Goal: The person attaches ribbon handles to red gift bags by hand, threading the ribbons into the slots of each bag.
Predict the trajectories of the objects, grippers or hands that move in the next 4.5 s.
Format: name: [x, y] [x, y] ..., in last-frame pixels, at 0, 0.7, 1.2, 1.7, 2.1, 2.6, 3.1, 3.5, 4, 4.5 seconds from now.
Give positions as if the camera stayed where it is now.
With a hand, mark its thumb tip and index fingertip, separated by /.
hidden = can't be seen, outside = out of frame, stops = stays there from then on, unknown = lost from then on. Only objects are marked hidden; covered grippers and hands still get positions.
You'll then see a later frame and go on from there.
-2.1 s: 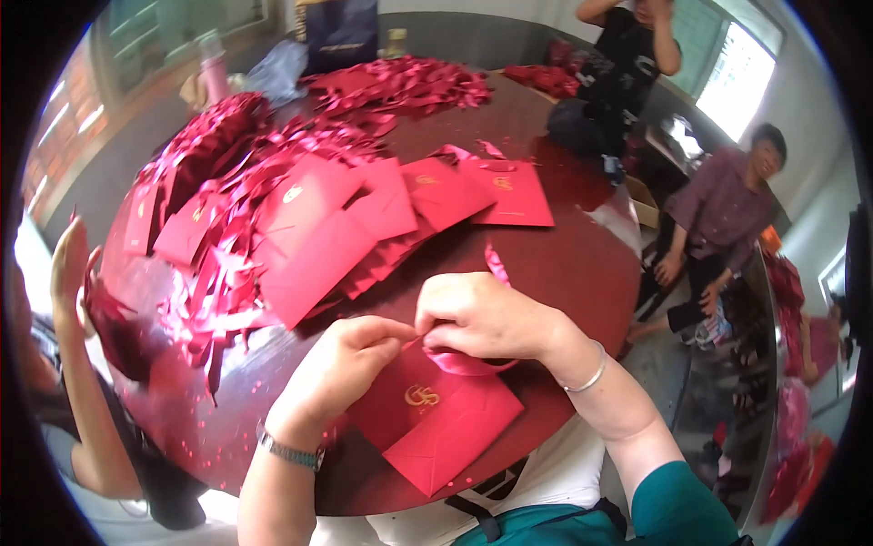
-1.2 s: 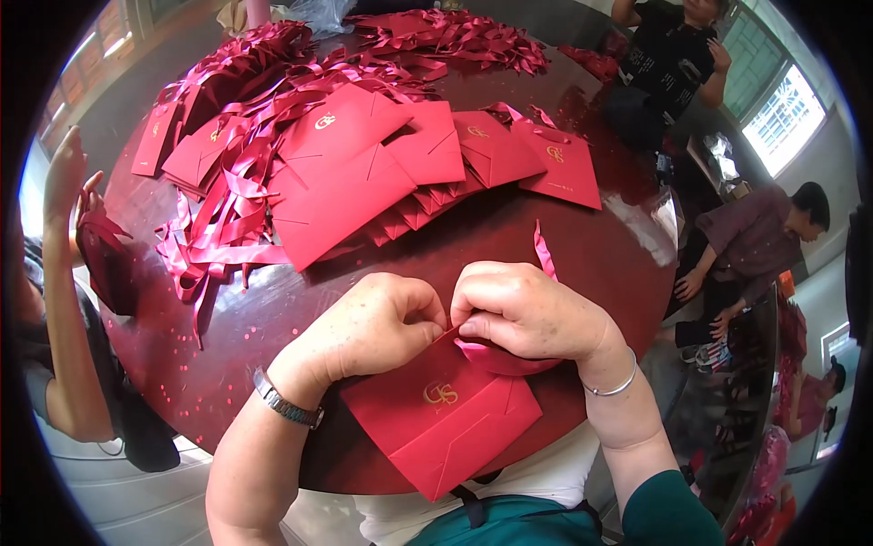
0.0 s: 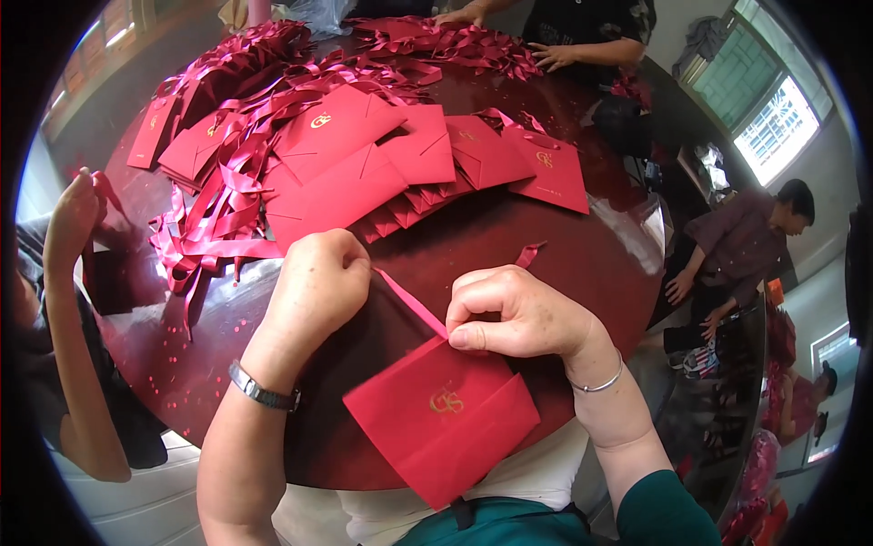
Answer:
red gift bag with gold logo: [443, 416] [436, 363] [433, 349] [448, 352] [458, 367] [460, 359] [445, 338] [443, 338] [467, 301] [466, 298]
pink satin ribbon: [430, 317] [462, 297] [506, 288] [537, 350] [444, 266] [440, 243] [462, 242] [477, 249] [484, 232] [484, 227]
left hand: [357, 261]/[356, 262] [377, 318]/[374, 295] [376, 306]/[368, 290] [383, 312]/[396, 286] [394, 320]/[411, 284] [411, 324]/[417, 303] [406, 312]/[418, 294] [410, 309]/[415, 284] [416, 311]/[408, 293] [411, 305]/[413, 285]
right hand: [455, 342]/[463, 337] [462, 277]/[460, 269] [585, 273]/[580, 268] [594, 439]/[561, 415] [453, 313]/[462, 306] [440, 288]/[450, 277] [443, 308]/[447, 301] [450, 305]/[447, 303] [442, 290]/[449, 287] [441, 301]/[441, 298]

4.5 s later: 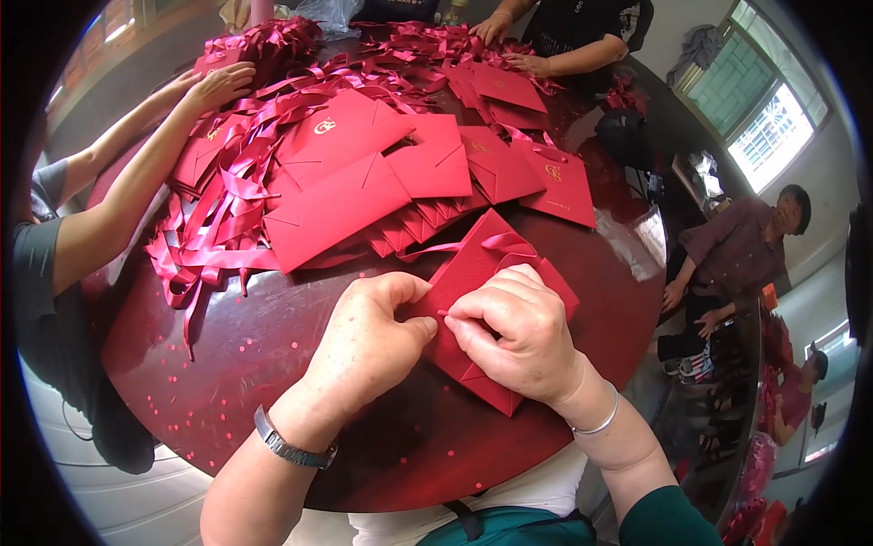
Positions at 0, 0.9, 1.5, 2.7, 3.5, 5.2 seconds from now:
red gift bag with gold logo: [484, 317] [482, 370] [485, 371] [491, 404] [499, 401] [523, 433]
pink satin ribbon: [505, 246] [438, 272] [435, 268] [444, 306] [485, 347] [545, 299]
left hand: [427, 324]/[428, 302] [429, 326]/[438, 305] [432, 335]/[434, 299] [398, 330]/[409, 325] [472, 357]/[475, 326] [500, 378]/[506, 365]
right hand: [459, 320]/[461, 318] [448, 311]/[452, 308] [451, 316]/[462, 281] [476, 354]/[480, 350] [473, 294]/[488, 304] [411, 332]/[432, 321]

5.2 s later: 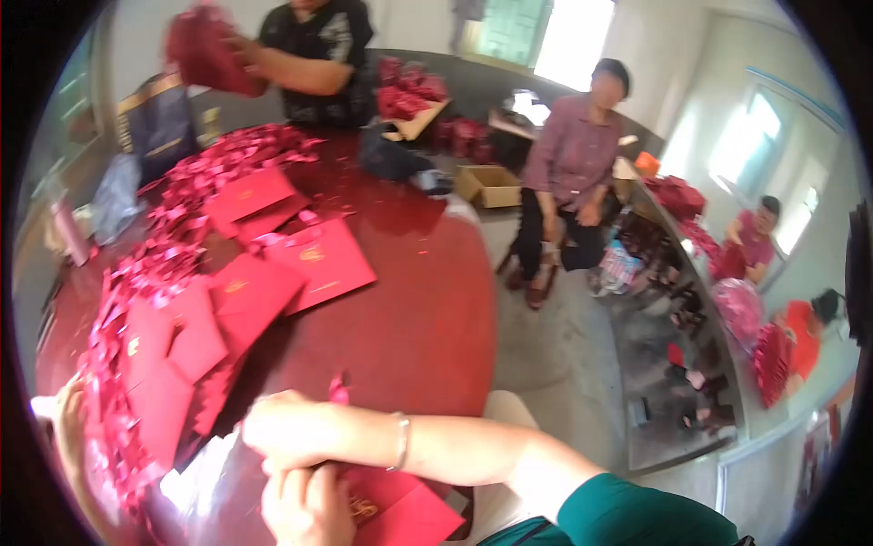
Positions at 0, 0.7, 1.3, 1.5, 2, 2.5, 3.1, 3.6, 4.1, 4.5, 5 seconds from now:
red gift bag with gold logo: [389, 508] [383, 505] [374, 510] [377, 498] [281, 460] [272, 485] [328, 480] [327, 480] [329, 491] [313, 491] [310, 500]
pink satin ribbon: [338, 393] [294, 436] [277, 424] [272, 420] [183, 394] [196, 401] [264, 401] [268, 404] [276, 409] [253, 418] [250, 417]
pink satin ribbon: hidden hidden [155, 495] [156, 480] [321, 338] [341, 331] [341, 331] [307, 289] [364, 314] [348, 347] [316, 415]
left hand: [340, 476]/[335, 465] [354, 470]/[337, 456] [329, 447]/[324, 431] [338, 457]/[329, 453] [220, 453]/[217, 441] [239, 453]/[236, 424] [233, 450]/[218, 424] [286, 460]/[270, 440] [292, 460]/[277, 448] [274, 466]/[262, 452] [272, 465]/[266, 448]
right hand: [273, 466]/[287, 447] [223, 440]/[232, 429] [170, 478]/[163, 461] [160, 433]/[157, 420] [326, 308]/[316, 292] [259, 448]/[243, 424] [290, 436]/[283, 427] [324, 300]/[317, 292] [367, 283]/[360, 277] [286, 409]/[264, 394] [286, 450]/[278, 446]

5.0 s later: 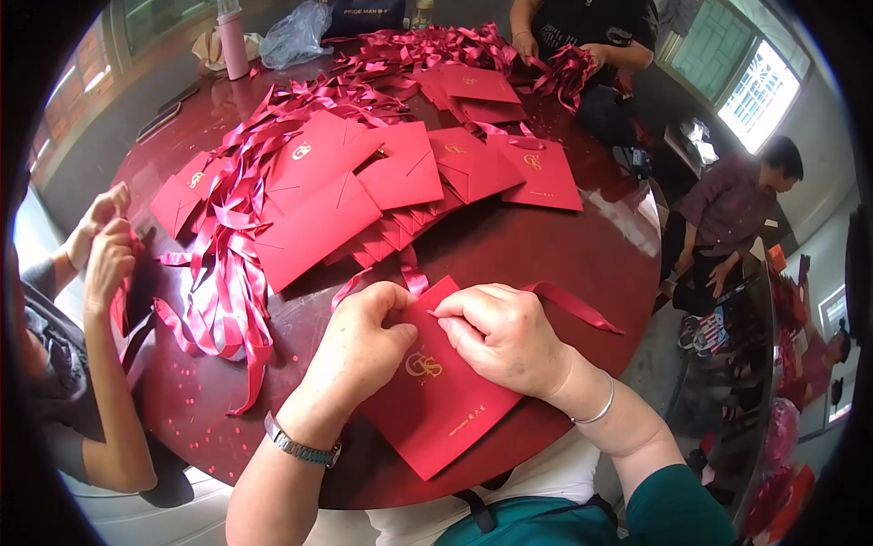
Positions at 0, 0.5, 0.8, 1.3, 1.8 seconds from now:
red gift bag with gold logo: [436, 385] [443, 399] [430, 403] [444, 388] [449, 396]
pink satin ribbon: [548, 292] [538, 287] [553, 301] [575, 306] [580, 300]
left hand: [409, 332]/[409, 312] [413, 325]/[416, 308] [408, 328]/[398, 322] [414, 320]/[418, 316] [421, 344]/[432, 311]
right hand: [448, 322]/[444, 313] [447, 324]/[445, 319] [426, 338]/[427, 328] [428, 325]/[428, 308] [425, 328]/[434, 304]

